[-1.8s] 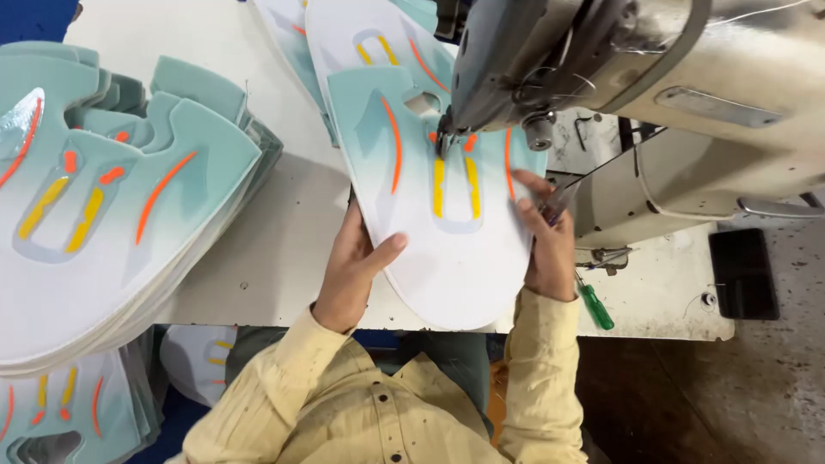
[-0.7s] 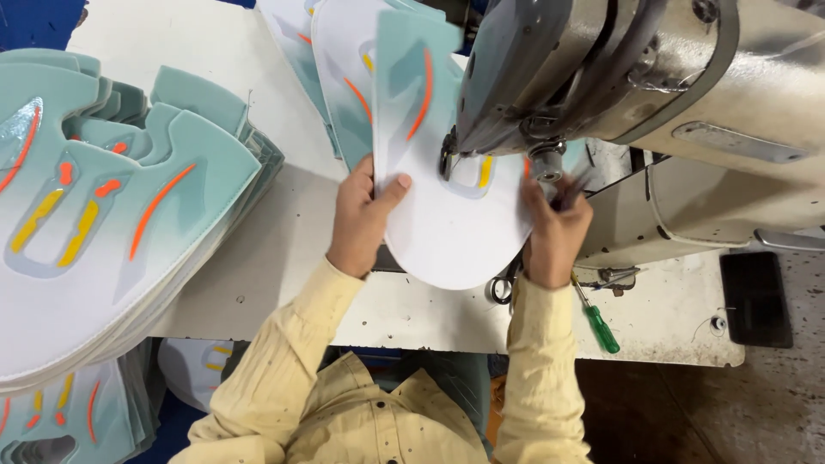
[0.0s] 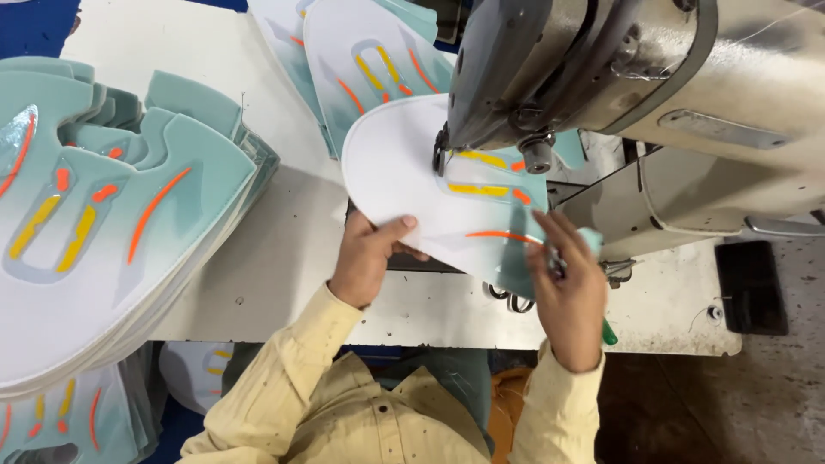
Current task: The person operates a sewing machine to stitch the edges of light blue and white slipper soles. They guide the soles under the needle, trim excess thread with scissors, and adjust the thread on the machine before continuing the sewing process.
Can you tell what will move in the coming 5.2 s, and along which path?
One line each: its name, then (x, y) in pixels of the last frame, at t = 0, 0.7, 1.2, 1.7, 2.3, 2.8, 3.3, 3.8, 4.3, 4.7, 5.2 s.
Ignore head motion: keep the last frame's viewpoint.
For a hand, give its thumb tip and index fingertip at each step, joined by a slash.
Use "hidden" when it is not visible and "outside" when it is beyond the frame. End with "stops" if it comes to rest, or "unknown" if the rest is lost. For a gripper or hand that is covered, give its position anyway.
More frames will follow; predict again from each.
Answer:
teal and white shoe upper: (470, 187) (452, 226) (455, 172) (420, 125) stops
teal and white shoe upper: hidden hidden hidden hidden hidden hidden hidden (417, 308) (411, 312) (426, 296) (431, 278)
stack of shoe uppers: (75, 229) (75, 229) (75, 229) (75, 229) (59, 215) (72, 238) (145, 456) (357, 452) (351, 449) (381, 349) (386, 379)
metal thread snips: (556, 262) (579, 258) (587, 206) (427, 309) (216, 249) (266, 250) (365, 373) (524, 349) (535, 353) (529, 307) (543, 273)
left hand: (409, 218)/(417, 203) (365, 255)/(359, 215) (368, 186)/(354, 154) (151, 274)/(90, 233) (44, 206)/outside (53, 228)/outside (95, 431)/(82, 364) (349, 329)/(313, 278) (364, 367)/(337, 309) (276, 273)/(281, 268) (367, 281)/(375, 252)
right hand: (545, 240)/(546, 215) (573, 246)/(586, 227) (545, 198)/(544, 200) (427, 289)/(406, 295) (184, 267)/(207, 205) (239, 267)/(243, 224) (338, 366)/(339, 358) (493, 344)/(512, 309) (495, 341)/(521, 309) (498, 299)/(494, 299) (511, 265)/(503, 254)

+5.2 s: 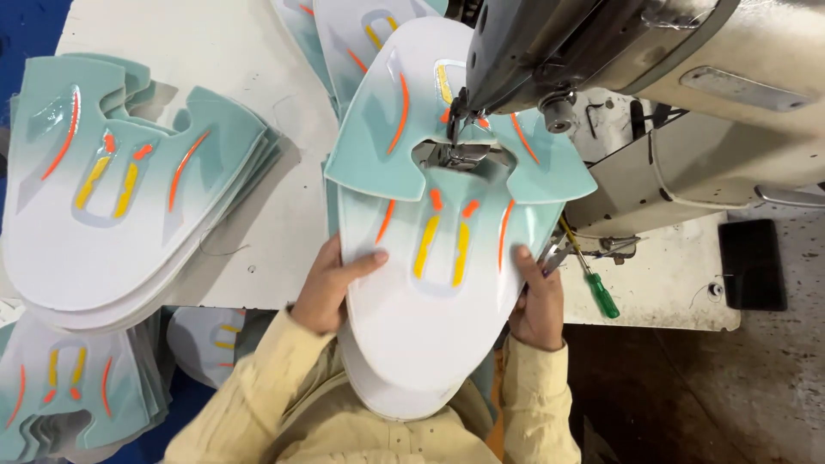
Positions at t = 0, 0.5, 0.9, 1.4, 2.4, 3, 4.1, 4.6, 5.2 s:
teal and white shoe upper: (441, 258) (451, 228) (464, 198) (458, 187) (456, 186) (466, 148) (491, 135) (491, 142) (484, 152)
metal thread snips: (553, 254) (571, 213) (582, 177) (578, 168) (570, 150) (582, 134) (556, 264) (544, 240) (609, 226)
left hand: (382, 256)/(388, 229) (395, 218)/(393, 192) (412, 184)/(406, 155) (339, 47)/(337, 45) (394, 213)/(385, 168) (418, 180)/(414, 155) (430, 190)/(432, 175) (420, 182)/(421, 168) (372, 241)/(374, 211)
right hand: (521, 245)/(513, 235) (536, 204)/(530, 194) (556, 173)/(544, 173) (569, 102)/(577, 100) (551, 154)/(561, 125) (535, 137)/(540, 118) (522, 254)/(512, 244) (517, 227)/(534, 199) (600, 207)/(602, 196)

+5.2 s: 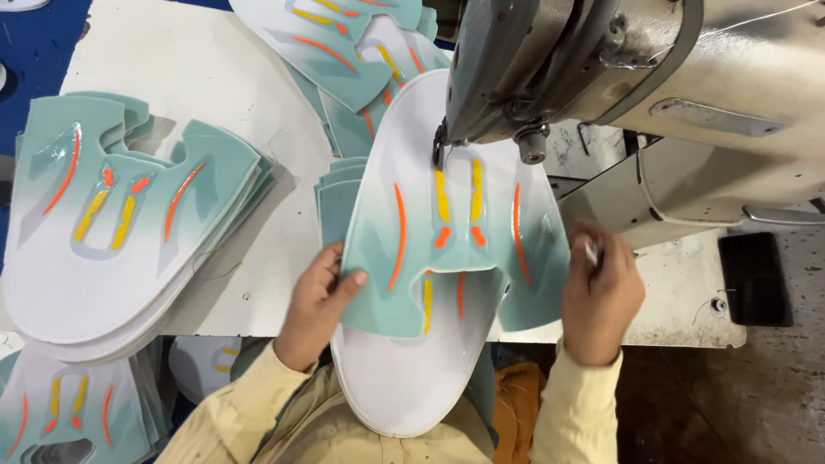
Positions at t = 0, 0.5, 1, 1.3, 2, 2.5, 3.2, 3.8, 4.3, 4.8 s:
teal and white shoe upper: (454, 206) (449, 182) (421, 142) (421, 142) (421, 142) (421, 142) (421, 142) (388, 76) (386, 73) (326, 38)
teal and white shoe upper: (410, 361) (410, 361) (410, 361) (409, 337) (437, 284) (440, 244) (447, 219) stops
metal thread snips: (592, 255) (567, 211) (549, 301) (505, 360) (549, 295) (553, 240) hidden hidden hidden hidden
left hand: (364, 276)/(365, 246) (341, 213)/(339, 185) (297, 241)/(286, 213) (369, 340)/(321, 286) (379, 272)/(381, 237) (385, 234)/(380, 205) (307, 99)/(313, 90) (354, 78)/(354, 26) (347, 72)/(347, 21) (332, 124)/(292, 86)
right hand: (582, 236)/(583, 225) (529, 200)/(527, 197) (527, 289)/(525, 271) (483, 343)/(506, 311) (505, 281)/(509, 254) (512, 229)/(509, 213) (558, 119)/(565, 109) (472, 113)/(463, 85) (463, 117)/(453, 83) (535, 152)/(553, 127)

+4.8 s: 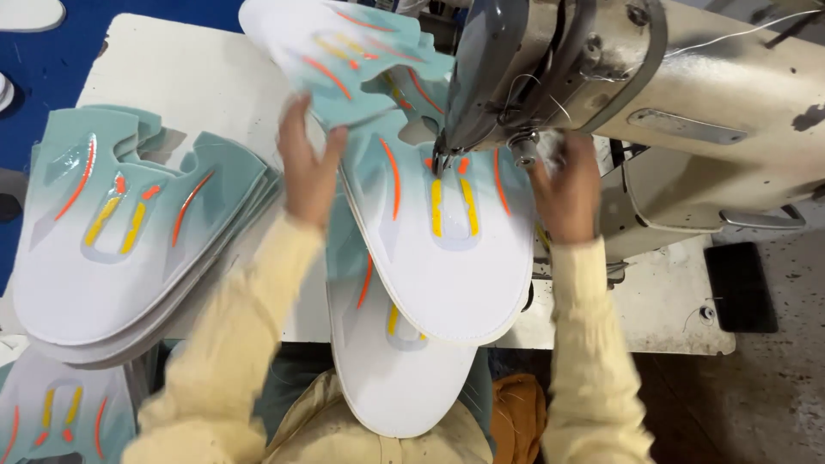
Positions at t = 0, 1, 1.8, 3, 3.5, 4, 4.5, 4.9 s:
teal and white shoe upper: (449, 222) (449, 172) (471, 183) (465, 189) (454, 206) (451, 207) stops
metal thread snips: hidden (555, 166) (522, 262) (515, 272) (497, 164) (484, 157) (490, 151) (494, 157)
left hand: (342, 134)/(305, 100) (416, 204)/(412, 181) (426, 242)/(419, 215) (433, 254)/(436, 233) (430, 255)/(433, 237) (428, 255)/(431, 234) (430, 256)/(431, 231) (424, 253)/(428, 226)
right hand: (531, 160)/(548, 137) (514, 166)/(518, 152) (485, 245)/(498, 227) (495, 256)/(503, 226) (461, 185)/(470, 153) (459, 159)/(465, 148) (464, 146)/(469, 140) (479, 150)/(489, 147)

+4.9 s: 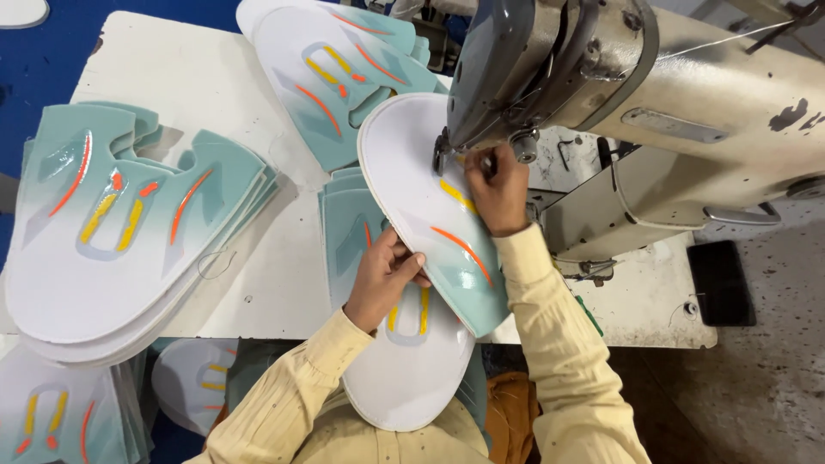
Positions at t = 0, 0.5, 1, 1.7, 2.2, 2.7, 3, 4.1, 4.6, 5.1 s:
teal and white shoe upper: (445, 206) (451, 215) (457, 222) (466, 199) (457, 197) (453, 204) (448, 205) (430, 148) stops
teal and white shoe upper: (407, 329) (407, 329) (407, 329) (407, 329) (407, 329) (407, 329) (407, 329) (409, 319) (436, 277) (443, 253)
metal thread snips: (487, 165) (483, 181) (535, 247) (540, 265) (489, 300) (481, 311) (528, 248) (486, 357) (537, 312) (543, 271)
left hand: (421, 256)/(424, 231) (419, 256)/(423, 231) (419, 241)/(420, 234) (429, 235)/(423, 217) (405, 221)/(408, 203) (384, 270)/(373, 241) (359, 239)/(348, 206) (354, 329)/(323, 287) (382, 294)/(374, 245) (397, 239)/(394, 220)
right hand: (473, 158)/(483, 156) (473, 180)/(477, 171) (533, 234)/(542, 246) (530, 256)/(535, 226) (478, 286)/(484, 250) (483, 305)/(471, 281) (505, 243)/(514, 243) (469, 351)/(480, 322) (490, 305)/(514, 263) (504, 267)/(516, 235)

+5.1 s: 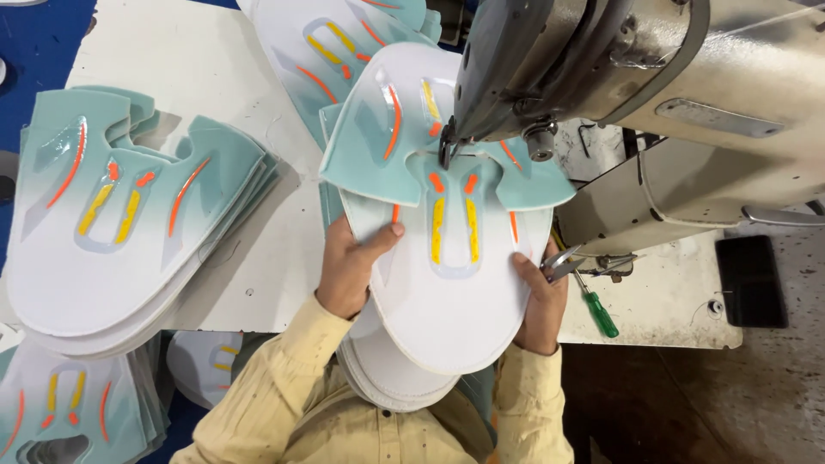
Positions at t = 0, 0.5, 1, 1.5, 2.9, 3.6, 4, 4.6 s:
teal and white shoe upper: (425, 119) (425, 119) (409, 105) (416, 42) (354, 21) stops
teal and white shoe upper: (451, 245) (459, 215) (457, 211) (457, 211) (452, 165) (478, 174) (469, 171) (470, 185)
metal thread snips: (561, 264) (590, 224) hidden hidden (563, 164) (537, 248) (577, 269) (516, 281)
left hand: (400, 231)/(397, 210) (367, 190)/(365, 167) (370, 103)/(373, 67) (356, 62)/(367, 10) (415, 199)/(407, 171) (417, 237)/(413, 207) (411, 217)/(418, 209) (420, 240)/(418, 218)
right hand: (517, 260)/(532, 224) (618, 213)/(570, 206) (494, 137)/(486, 119) (474, 115)/(464, 86) (526, 161)/(526, 146) (506, 228)/(512, 218) (534, 253)/(526, 239) (488, 264)/(508, 232)

